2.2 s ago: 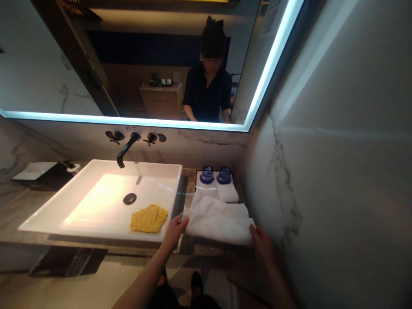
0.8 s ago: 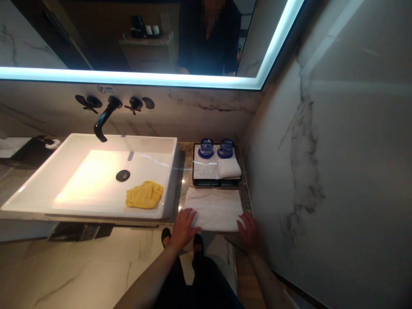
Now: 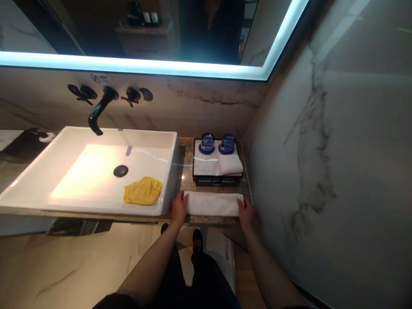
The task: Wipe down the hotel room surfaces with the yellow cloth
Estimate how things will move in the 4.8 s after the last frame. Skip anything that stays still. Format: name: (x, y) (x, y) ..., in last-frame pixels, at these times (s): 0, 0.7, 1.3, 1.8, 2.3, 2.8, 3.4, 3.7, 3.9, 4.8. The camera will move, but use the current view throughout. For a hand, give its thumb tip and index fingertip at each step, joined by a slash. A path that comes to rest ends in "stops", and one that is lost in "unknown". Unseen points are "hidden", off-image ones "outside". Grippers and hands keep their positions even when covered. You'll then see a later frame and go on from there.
white hand towel: (213, 204) (218, 218) (214, 216) (213, 208) (213, 200) (211, 195) (213, 167) (206, 166) stops
yellow cleaning cloth: (143, 191) (143, 191) (143, 191) (143, 191) (143, 191) (143, 191) (143, 191) (143, 191) (138, 193) (99, 153)
left hand: (186, 196)/(184, 194) (215, 233)/(217, 231) (205, 233)/(209, 242) (208, 233)/(220, 219) (209, 197)/(205, 196) (202, 179)/(197, 173) (203, 163)/(198, 152) (131, 183)/(129, 173) (75, 188)/(74, 180) (25, 188)/(20, 184)
right hand: (237, 199)/(239, 201) (239, 198)/(235, 196) (218, 234)/(215, 229) (220, 224)/(216, 211) (218, 197)/(219, 198) (216, 190)/(213, 188) (227, 167)/(230, 163) (171, 194)/(166, 189) (143, 205)/(137, 199) (89, 154)/(94, 151)

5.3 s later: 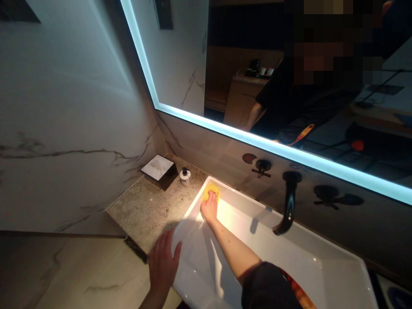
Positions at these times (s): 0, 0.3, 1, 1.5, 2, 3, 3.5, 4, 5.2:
yellow cleaning cloth: (211, 196) (186, 243) (235, 303) (204, 233) (266, 271) (247, 243) (300, 266) (204, 236) outside
left hand: (178, 244)/(173, 233) (171, 243)/(168, 231) (169, 236)/(164, 229) (173, 240)/(169, 233) (174, 242)/(173, 236) (173, 243)/(172, 235) (174, 244)/(172, 236) (173, 241)/(171, 234) (177, 242)/(173, 235)
right hand: (207, 202)/(207, 193) (176, 260)/(173, 259) outside (198, 254)/(196, 242) (269, 302)/(257, 283) (238, 251)/(235, 237) (281, 271)/(279, 254) (197, 247)/(194, 230) outside

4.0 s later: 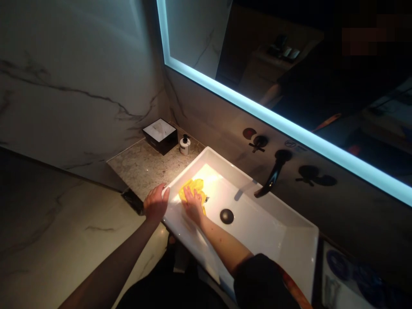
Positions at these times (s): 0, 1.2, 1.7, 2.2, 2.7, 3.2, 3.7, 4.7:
yellow cleaning cloth: (193, 194) (275, 292) (249, 280) (175, 203) (194, 171) (171, 206) outside hidden
left hand: (166, 189)/(165, 185) (170, 190)/(166, 186) (170, 188)/(166, 180) (144, 182)/(154, 176) (148, 180)/(155, 176) (150, 180)/(154, 176) (163, 183)/(158, 176) (171, 187)/(162, 178)
right hand: (186, 200)/(185, 188) (270, 304)/(264, 306) (239, 280)/(233, 275) (164, 205)/(160, 207) (193, 179)/(196, 167) (171, 218)/(165, 217) outside unknown

